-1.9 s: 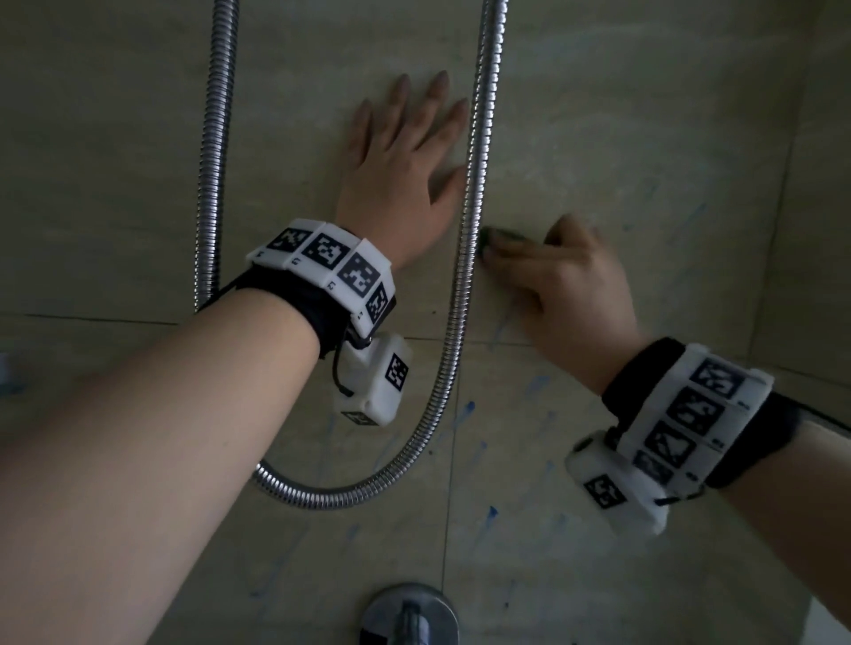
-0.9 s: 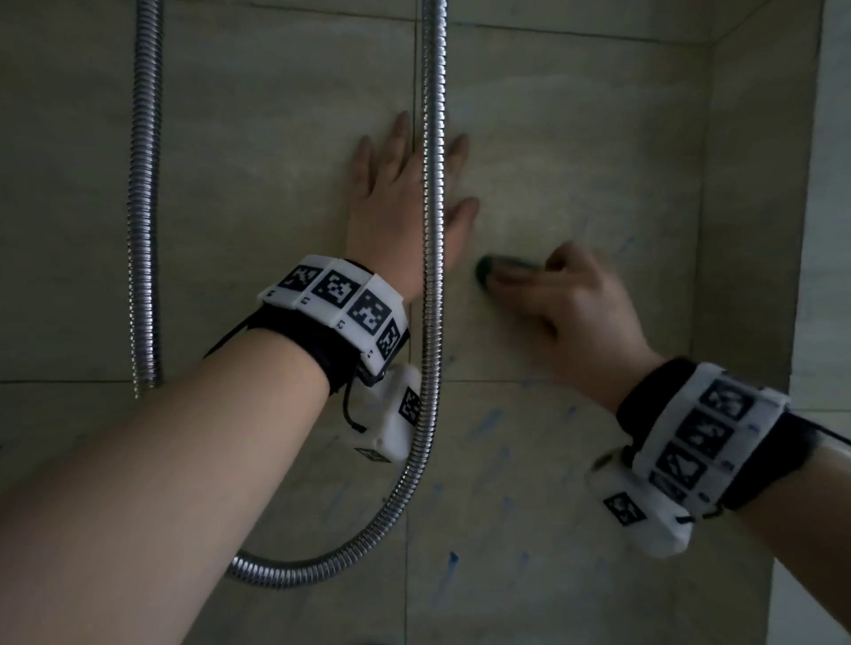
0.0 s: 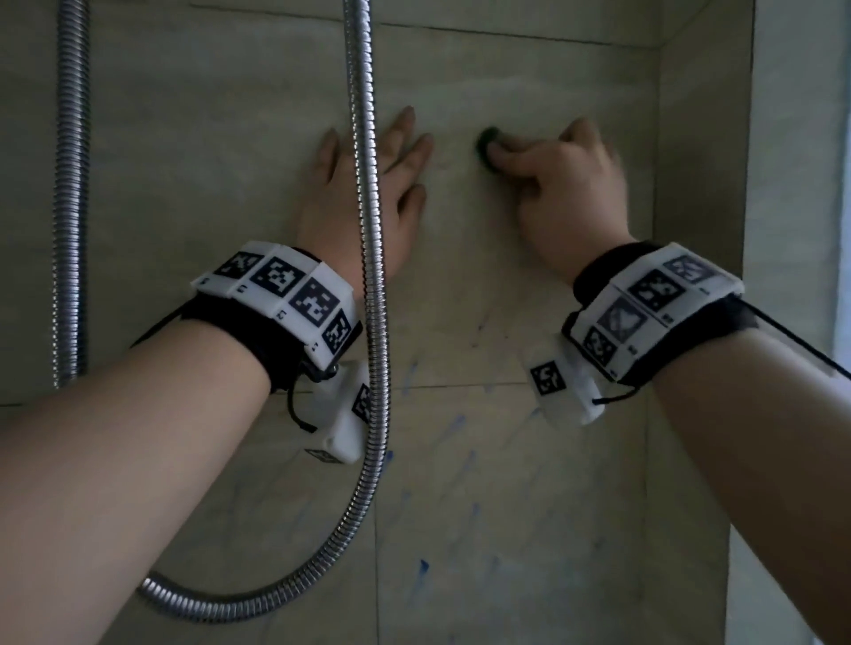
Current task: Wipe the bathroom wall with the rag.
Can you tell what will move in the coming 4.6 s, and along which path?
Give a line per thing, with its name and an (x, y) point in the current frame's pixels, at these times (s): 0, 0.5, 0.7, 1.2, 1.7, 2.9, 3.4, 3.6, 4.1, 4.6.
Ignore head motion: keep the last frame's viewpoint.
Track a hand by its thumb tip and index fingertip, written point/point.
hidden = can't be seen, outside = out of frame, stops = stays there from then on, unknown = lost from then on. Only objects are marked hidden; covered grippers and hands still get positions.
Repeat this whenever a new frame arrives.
dark green rag: (488, 148) (478, 279) (531, 216) (506, 239) (604, 195) (523, 302) (528, 323) (592, 244) (553, 317) (573, 354)
left hand: (417, 183)/(422, 130) (462, 196)/(458, 127) (466, 198)/(463, 131) (497, 197)/(500, 130) (499, 193)/(506, 131) (508, 211)/(518, 149) (503, 237)/(519, 177) (501, 237)/(517, 179) (489, 254)/(511, 195) (451, 273)/(468, 214)
right hand: (524, 158)/(483, 118) (501, 301)/(470, 292) (563, 232)/(524, 208) (535, 256)/(497, 244) (616, 235)/(603, 194) (561, 343)/(519, 319) (567, 384)/(521, 347) (622, 285)/(585, 224) (587, 372)/(546, 315) (566, 398)/(569, 336)

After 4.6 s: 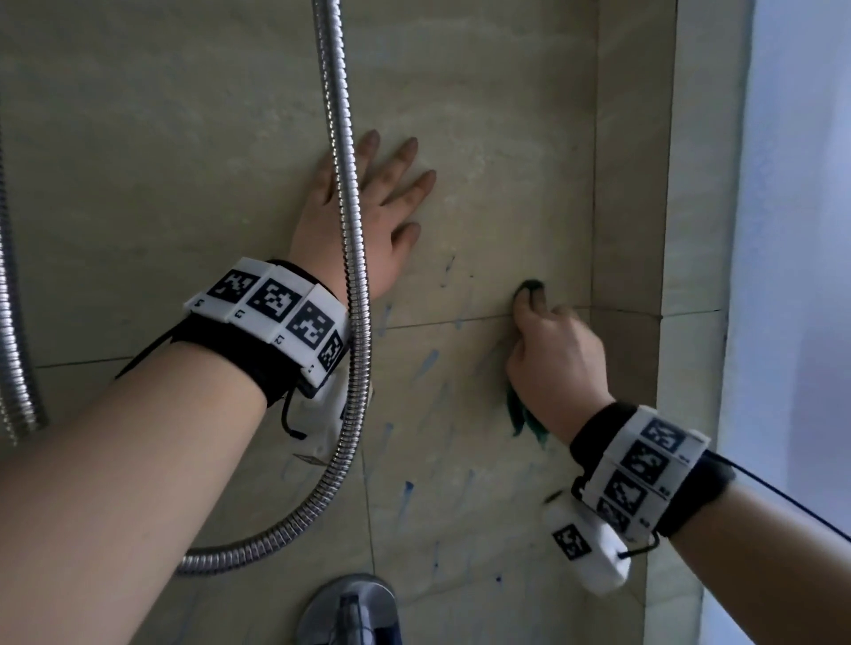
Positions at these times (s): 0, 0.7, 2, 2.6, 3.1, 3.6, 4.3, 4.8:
dark green rag: (531, 290) (418, 272) (476, 254) (446, 338) (391, 319) (391, 358) (489, 343) (566, 348)
left hand: (418, 218)/(430, 159) (396, 222)/(402, 161) (389, 246)/(366, 169) (404, 259)/(384, 180) (384, 265)/(381, 198) (265, 243)/(284, 215) (467, 287)/(461, 241) (430, 276)/(400, 198)
right hand: (526, 328)/(526, 275) (459, 305)/(417, 279) (486, 295)/(463, 261) (464, 376)/(439, 359) (415, 363)/(382, 339) (388, 319)/(353, 290) (498, 318)/(486, 270) (588, 316)/(566, 287)

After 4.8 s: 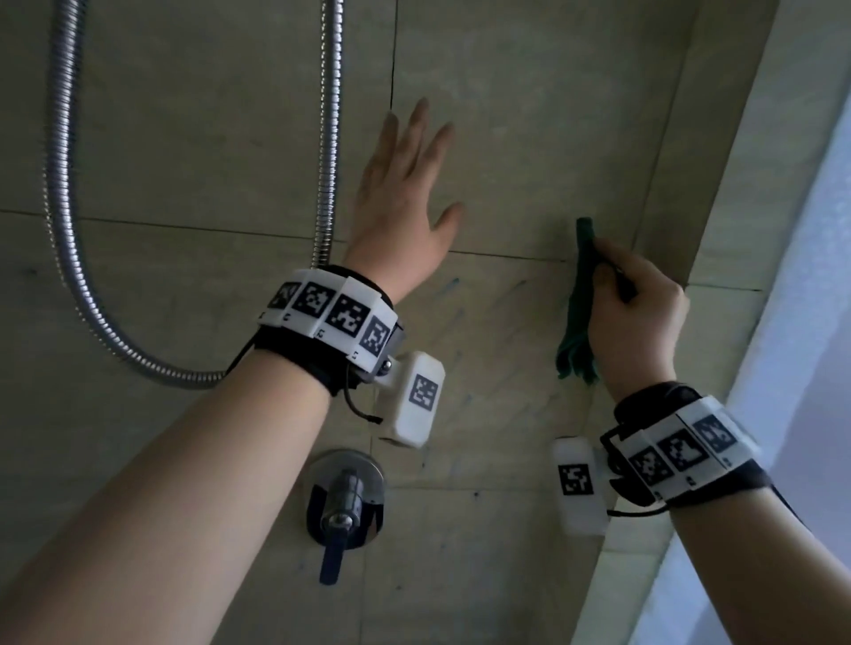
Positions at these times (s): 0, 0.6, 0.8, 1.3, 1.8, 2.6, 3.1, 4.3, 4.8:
dark green rag: (581, 298) (607, 248) (565, 256) (605, 269) (474, 279) (432, 299) (428, 212) (390, 74) (430, 130)
left hand: (460, 202)/(445, 120) (422, 207)/(373, 121) (422, 208)/(375, 120) (423, 216)/(381, 131) (418, 219)/(382, 134) (400, 222)/(385, 138) (368, 120)/(433, 157) (371, 100)/(371, 71) (408, 157)/(409, 135)
right hand: (610, 270)/(596, 238) (588, 293)/(604, 247) (572, 310)/(572, 264) (582, 315)/(598, 266) (496, 323)/(479, 285) (460, 337)/(429, 307) (447, 199)/(452, 188) (497, 214)/(527, 156) (497, 214)/(528, 159)

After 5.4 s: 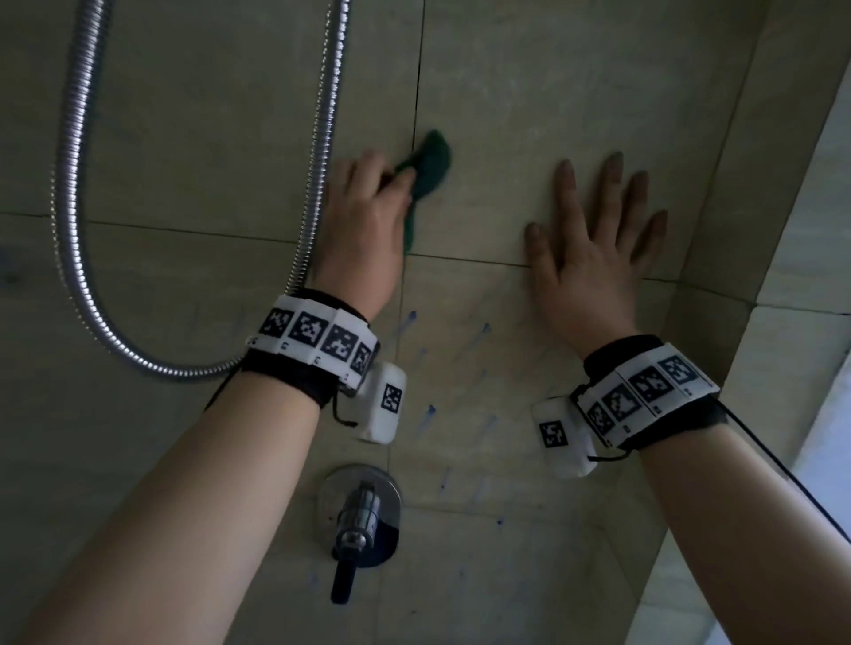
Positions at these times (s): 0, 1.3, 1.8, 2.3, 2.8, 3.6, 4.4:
dark green rag: (425, 170) (522, 309) (557, 331) (572, 359) (542, 407) (504, 369) (506, 364)
left hand: (398, 203)/(406, 176) (483, 316)/(503, 306) (520, 345)/(530, 340) (535, 365)/(543, 363) (521, 386)/(529, 401) (472, 385)/(487, 362) (479, 391)/(488, 365)
right hand: (533, 226)/(565, 165) (551, 244)/(566, 180) stops

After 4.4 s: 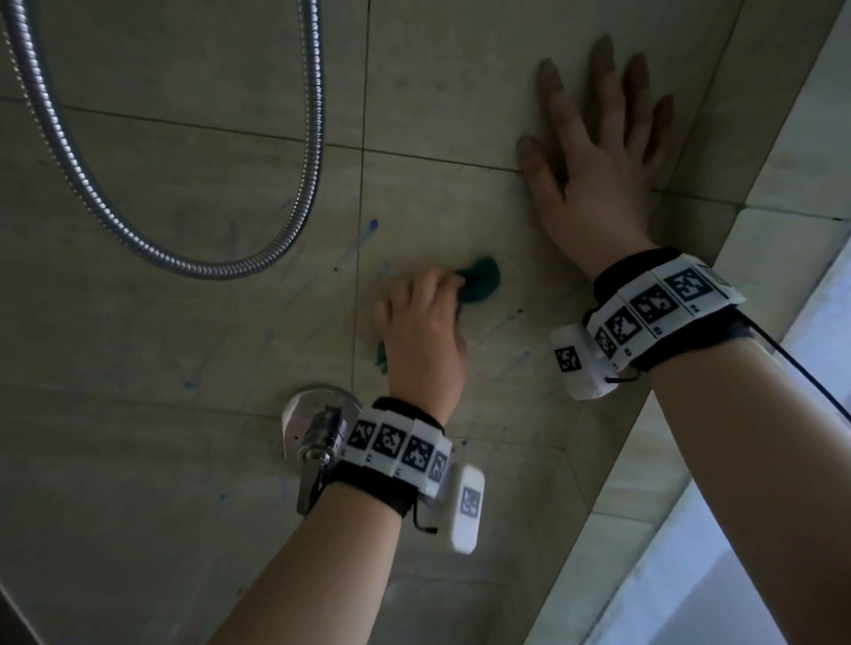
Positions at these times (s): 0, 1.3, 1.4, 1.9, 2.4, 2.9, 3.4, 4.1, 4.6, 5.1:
dark green rag: (475, 282) (383, 136) (450, 189) (358, 226) (416, 267) (416, 278) (529, 283) (524, 343) (526, 365) (426, 240)
left hand: (445, 310)/(455, 282) (377, 177)/(375, 149) (436, 225)/(438, 195) (353, 263)/(353, 239) (403, 305)/(403, 274) (398, 313)/(410, 283) (490, 307)/(520, 283) (498, 360)/(528, 346) (502, 383)/(532, 370) (411, 239)/(410, 212)
right hand: (529, 140)/(552, 67) (530, 142)/(548, 68) (529, 140)/(550, 67) (530, 143)/(550, 70) (531, 143)/(551, 69) (532, 146)/(551, 77) (532, 146)/(551, 77) (532, 145)/(551, 76) (533, 146)/(551, 78) (526, 166)/(519, 125)

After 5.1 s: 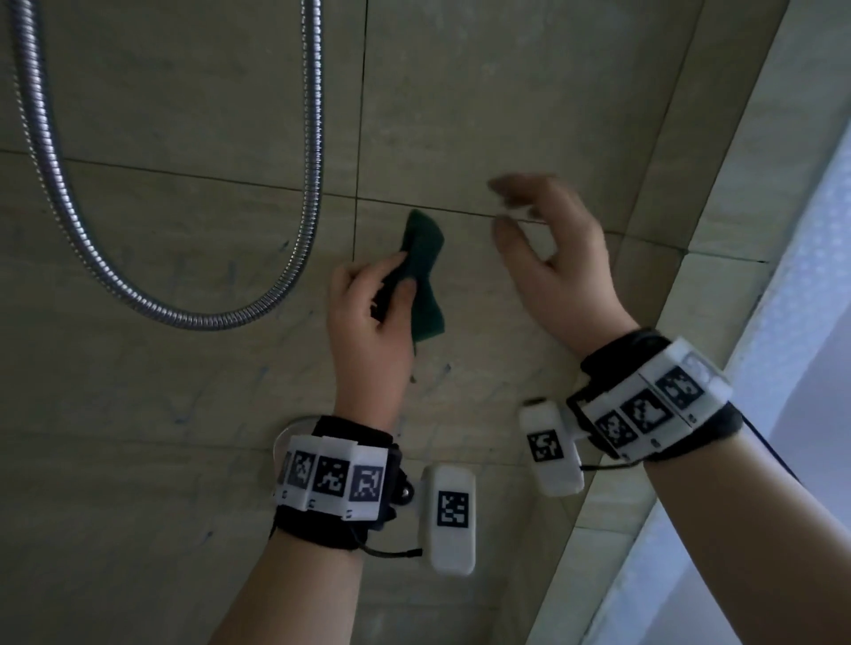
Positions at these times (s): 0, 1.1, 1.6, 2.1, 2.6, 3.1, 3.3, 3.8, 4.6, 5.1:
dark green rag: (418, 279) (525, 329) (485, 212) (490, 236) (577, 253) (586, 227) (593, 266) (596, 282) (521, 341) (533, 331)
left hand: (404, 279)/(402, 255) (454, 280)/(461, 259) (455, 273)/(419, 192) (457, 273)/(420, 194) (468, 274)/(426, 197) (473, 277)/(428, 200) (473, 278)/(430, 205) (474, 282)/(434, 208) (460, 302)/(434, 227) (464, 303)/(435, 229)
right hand: (505, 218)/(497, 182) (532, 306)/(526, 280) (484, 253)/(477, 222) (499, 283)/(483, 246) (567, 301)/(565, 262) (577, 274)/(574, 231) (569, 314)/(576, 278) (578, 331)/(587, 276) (506, 391)/(506, 345) (513, 374)/(515, 333)

